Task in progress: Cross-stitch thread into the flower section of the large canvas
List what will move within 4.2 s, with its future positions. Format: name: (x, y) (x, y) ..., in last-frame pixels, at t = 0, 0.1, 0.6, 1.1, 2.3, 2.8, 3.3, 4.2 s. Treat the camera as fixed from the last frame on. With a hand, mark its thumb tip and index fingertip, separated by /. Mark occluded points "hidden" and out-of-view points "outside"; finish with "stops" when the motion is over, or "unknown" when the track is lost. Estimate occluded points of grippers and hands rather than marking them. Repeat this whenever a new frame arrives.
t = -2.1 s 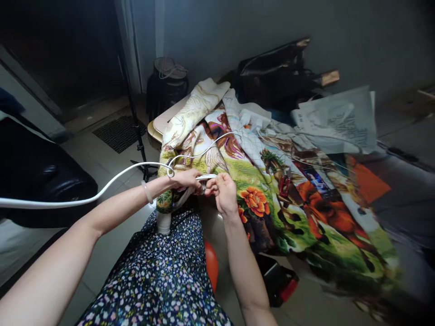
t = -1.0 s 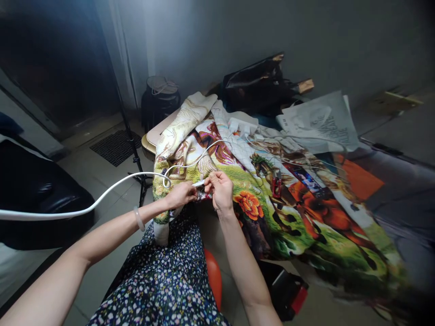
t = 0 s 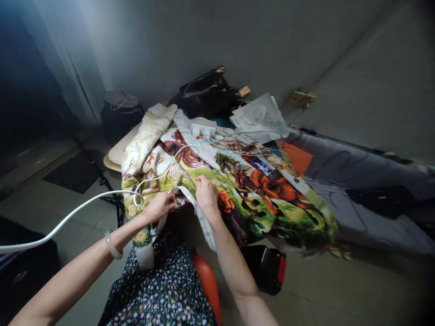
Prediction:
left hand: (178, 204)/(175, 207) (181, 203)/(179, 205) (181, 203)/(176, 206) (180, 202)/(175, 206) (181, 201)/(175, 204) (180, 202)/(174, 206) (173, 225)/(172, 227) (142, 232)/(133, 223)
right hand: (199, 181)/(195, 182) (203, 180)/(198, 183) (237, 176)/(242, 171) unknown

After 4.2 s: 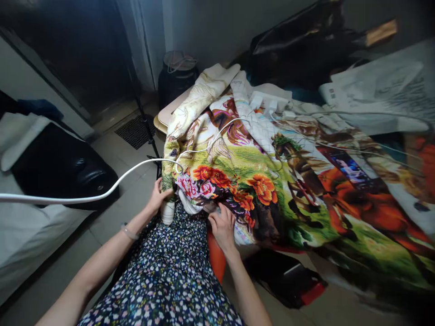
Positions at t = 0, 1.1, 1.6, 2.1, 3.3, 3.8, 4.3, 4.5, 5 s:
green embroidery thread with needle: hidden hidden hidden hidden hidden (318, 123) (217, 188) (200, 211) (202, 213)
left hand: (172, 189)/(167, 180) (186, 215)/(191, 208) (189, 210)/(193, 194) (176, 200)/(185, 198) (179, 200)/(186, 199) (178, 201)/(187, 199) (186, 203)/(196, 193) (191, 219)/(201, 217) (150, 197)/(149, 200)
right hand: (212, 215)/(210, 216) (207, 211)/(205, 213) (200, 303)/(176, 298) (231, 324)/(223, 292) (304, 156)/(294, 158) (303, 112)/(301, 120) (205, 202)/(205, 205) (188, 228)/(188, 232) (205, 220)/(205, 226)

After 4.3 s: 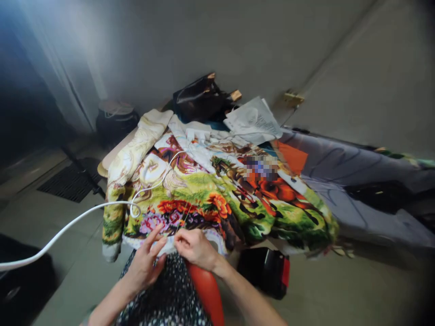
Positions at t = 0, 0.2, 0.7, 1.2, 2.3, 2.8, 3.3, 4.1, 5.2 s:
green embroidery thread with needle: (184, 222) (174, 255) (177, 257) (152, 267) (154, 272) (155, 271) (149, 265) (146, 264) (147, 262)
left hand: (158, 252)/(165, 236) (167, 272)/(178, 261) (108, 271)/(108, 274) (151, 276)/(151, 282) (149, 273)/(153, 285) (153, 271)/(156, 271) (141, 259)/(145, 265) stops
right hand: (177, 243)/(177, 247) (168, 287)/(169, 293) (183, 264)/(185, 271) (158, 277)/(152, 251) (157, 273)/(160, 278) (157, 270)/(158, 277) (157, 272)/(151, 272) (166, 264)/(157, 277) (151, 260)/(145, 266)

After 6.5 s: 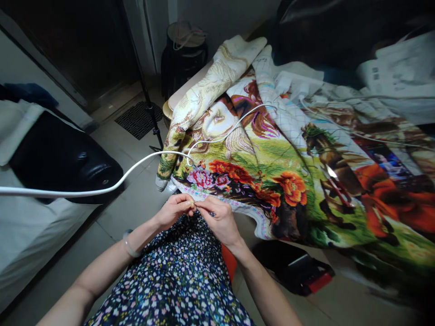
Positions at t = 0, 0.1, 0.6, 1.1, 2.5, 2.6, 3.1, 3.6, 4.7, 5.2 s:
right hand: (199, 206)/(191, 206) (199, 206)/(191, 206) (199, 205)/(192, 206) (198, 202)/(198, 203) (200, 199)/(203, 197) (199, 200)/(202, 198) (197, 204)/(194, 206) (196, 204)/(193, 206) stops

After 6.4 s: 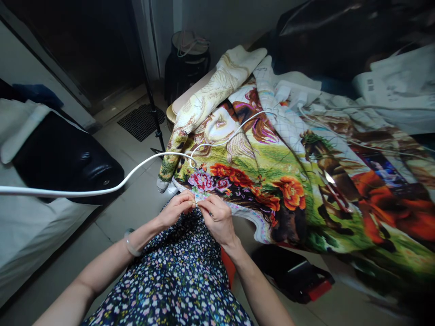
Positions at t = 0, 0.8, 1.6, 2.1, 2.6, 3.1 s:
green embroidery thread with needle: (196, 204) (197, 203) (196, 203) (203, 198) (213, 217) (282, 217)
left hand: (195, 202)/(193, 211) (194, 203)/(197, 209) (197, 201)/(195, 201) (192, 201)/(188, 202) (207, 225)/(209, 229) (179, 208)/(176, 214)
right hand: (201, 203)/(194, 207) (202, 202)/(197, 206) (200, 203)/(196, 206) (210, 198)/(205, 201) (217, 211)/(211, 213) (345, 226)/(349, 229)

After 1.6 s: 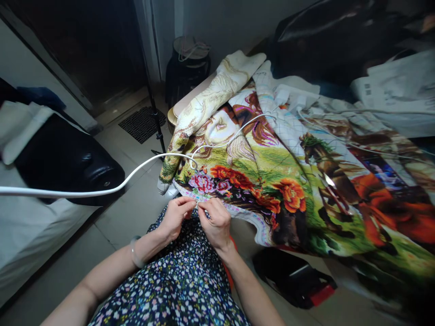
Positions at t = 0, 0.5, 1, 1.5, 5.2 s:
green embroidery thread with needle: (197, 205) (204, 200) (214, 218) (282, 219) (271, 248)
left hand: (197, 203)/(196, 203) (193, 203)/(189, 204) (207, 227)/(210, 231) (180, 210)/(177, 216) (184, 199)/(187, 200)
right hand: (201, 204)/(197, 208) (211, 200)/(205, 203) (218, 212)/(212, 215) (344, 228)/(348, 231) (283, 225)/(288, 223)

